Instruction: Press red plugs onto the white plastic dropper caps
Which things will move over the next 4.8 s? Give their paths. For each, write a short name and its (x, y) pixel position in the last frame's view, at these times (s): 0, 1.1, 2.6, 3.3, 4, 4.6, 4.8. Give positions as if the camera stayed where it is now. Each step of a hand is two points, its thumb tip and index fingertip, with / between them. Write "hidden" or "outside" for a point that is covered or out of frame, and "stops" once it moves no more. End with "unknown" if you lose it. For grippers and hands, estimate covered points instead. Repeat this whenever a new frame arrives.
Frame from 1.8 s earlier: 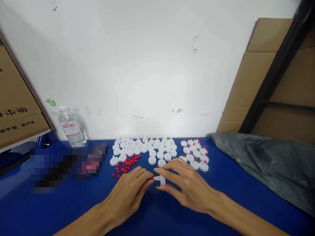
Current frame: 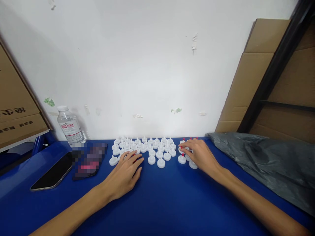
white plastic dropper cap: (173, 153) (173, 152) (162, 175) (161, 180) (173, 155) (178, 143) (177, 143)
small red plug: hidden hidden (152, 175) (152, 181) (169, 150) hidden hidden
left hand: (140, 167)/(145, 160) (147, 173)/(156, 172) (152, 178)/(154, 178) (154, 181)/(153, 196) (143, 167)/(147, 168) (137, 163)/(142, 163) (137, 163)/(142, 163)
right hand: (181, 148)/(179, 149) (174, 159)/(169, 152) (170, 176)/(154, 173) (169, 184)/(154, 186) (172, 159)/(168, 158) (177, 139)/(179, 150) (176, 143)/(173, 145)

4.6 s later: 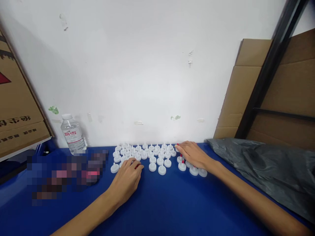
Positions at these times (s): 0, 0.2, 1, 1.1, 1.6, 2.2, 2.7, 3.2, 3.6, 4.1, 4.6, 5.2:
white plastic dropper cap: (173, 153) (173, 153) (173, 153) (173, 153) (181, 150) (161, 176) (161, 180) (159, 188) (162, 179) (171, 157) (176, 146) (176, 146)
small red plug: hidden hidden hidden hidden hidden (151, 176) (152, 178) (151, 189) (155, 178) hidden hidden hidden
left hand: (139, 170)/(144, 170) (138, 170)/(144, 170) (139, 171)/(146, 173) (139, 171)/(147, 171) (143, 171)/(147, 172) (151, 176)/(152, 177) (152, 180)/(154, 179) (151, 187)/(150, 199) (151, 182)/(152, 190) (136, 168)/(140, 168) (135, 169)/(137, 170) (134, 169)/(138, 168)
right hand: (177, 146)/(180, 156) (176, 149)/(174, 151) (174, 154)/(169, 154) (173, 156)/(169, 155) (177, 151)/(175, 151) (162, 183)/(156, 170) (163, 186)/(156, 177) (162, 195)/(158, 194) (165, 185)/(156, 187) (178, 136)/(178, 138) (175, 146)/(175, 144) (169, 149)/(169, 146)

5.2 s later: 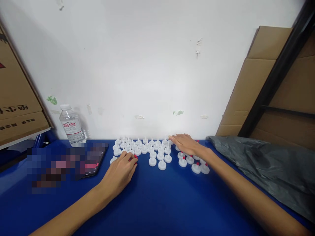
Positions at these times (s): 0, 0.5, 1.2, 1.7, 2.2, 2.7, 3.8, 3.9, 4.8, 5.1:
white plastic dropper cap: (171, 142) (168, 153) (164, 174) (161, 180) (160, 187) (160, 190) (183, 175) (186, 177) (190, 174) (192, 172)
white plastic dropper cap: (162, 165) (162, 165) (162, 165) (162, 165) (162, 165) (162, 165) (162, 165) (162, 165) (160, 172) (158, 174)
small red plug: hidden hidden (153, 173) (152, 180) (151, 187) (152, 190) (184, 170) (187, 170) (191, 168) (193, 168)
left hand: (134, 162)/(138, 162) (135, 162)/(138, 164) (148, 176)/(157, 174) (151, 183)/(161, 179) (151, 188)/(152, 197) (154, 189)/(150, 203) (132, 164)/(133, 166) (132, 164)/(133, 167) (142, 167)/(144, 166) (146, 172)/(149, 171)
right hand: (170, 145)/(170, 141) (172, 133)/(173, 139) (165, 181)/(159, 169) (162, 187)/(155, 176) (163, 195)/(159, 192) (165, 198)/(162, 207) (181, 173)/(183, 176) (182, 173)/(186, 175) (165, 188)/(155, 175) (161, 190)/(153, 177)

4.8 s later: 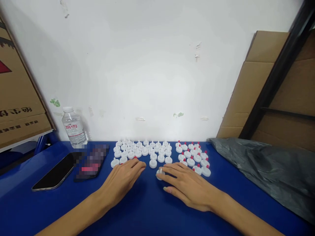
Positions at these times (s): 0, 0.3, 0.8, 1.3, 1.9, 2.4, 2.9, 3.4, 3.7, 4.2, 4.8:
white plastic dropper cap: (160, 174) (159, 176) (164, 176) (164, 181) (162, 191) (163, 190) (162, 193) (172, 176) (170, 181) (175, 175) hidden
small red plug: hidden hidden (150, 175) (155, 180) hidden hidden hidden (167, 167) hidden hidden hidden
left hand: (142, 168)/(145, 168) (146, 174)/(150, 173) (148, 177)/(153, 176) (152, 182)/(159, 181) (149, 183)/(153, 186) (150, 189)/(149, 202) (152, 190)/(151, 203) (134, 162)/(138, 159) (135, 164)/(137, 160) (135, 164)/(137, 165) (137, 164)/(138, 164)
right hand: (166, 190)/(156, 177) (162, 193)/(154, 179) (166, 182)/(154, 171) (166, 186)/(155, 167) (162, 195)/(150, 178) (168, 195)/(149, 188) (164, 199)/(146, 192) (168, 181)/(165, 177) (167, 179)/(164, 181) (172, 178)/(170, 177) (172, 172)/(165, 160)

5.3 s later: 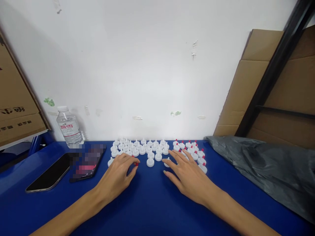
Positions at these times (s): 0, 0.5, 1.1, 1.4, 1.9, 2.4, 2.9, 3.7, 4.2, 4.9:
white plastic dropper cap: (167, 163) (165, 176) (162, 180) (159, 177) (159, 181) (159, 194) (168, 170) (178, 168) (182, 168) (179, 166)
small red plug: (136, 164) (143, 170) (153, 179) (151, 179) (149, 181) (157, 175) (162, 170) hidden hidden (174, 165)
left hand: (136, 166)/(140, 165) (143, 173)/(148, 171) (149, 180)/(160, 179) (149, 180)/(156, 178) (151, 181)/(149, 198) (149, 184)/(146, 196) (136, 166)/(141, 165) (136, 169)/(141, 171) (130, 169)/(146, 165) (135, 170)/(145, 170)
right hand: (167, 172)/(163, 162) (166, 181)/(160, 179) (165, 184)/(156, 180) (162, 183)/(162, 178) (161, 188)/(162, 184) (160, 198)/(153, 198) (167, 176)/(159, 167) (174, 168)/(173, 170) (180, 159)/(175, 159) (173, 166)/(175, 167)

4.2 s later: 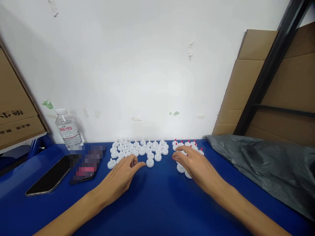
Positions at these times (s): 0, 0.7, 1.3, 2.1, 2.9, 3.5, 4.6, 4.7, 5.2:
white plastic dropper cap: (150, 163) (150, 163) (150, 163) (150, 167) (160, 192) (158, 186) (160, 193) (160, 193) (160, 198)
small red plug: hidden (173, 165) hidden hidden (182, 167) stops
small red plug: hidden hidden hidden hidden (145, 177) (149, 184) (150, 190) (150, 190) (148, 194)
left hand: (129, 170)/(146, 165) (134, 170)/(144, 171) (138, 174)/(145, 176) (139, 174)/(147, 176) (148, 179)/(147, 178) (153, 185)/(150, 184) (151, 190)/(149, 204) (151, 191)/(149, 205) (150, 194)/(149, 209)
right hand: (178, 158)/(174, 159) (172, 166)/(174, 167) (173, 172)/(167, 173) (154, 185)/(147, 171) (154, 203)/(152, 194) (159, 195)/(149, 185) (156, 201)/(153, 190) (157, 202)/(153, 192) (158, 206)/(150, 195)

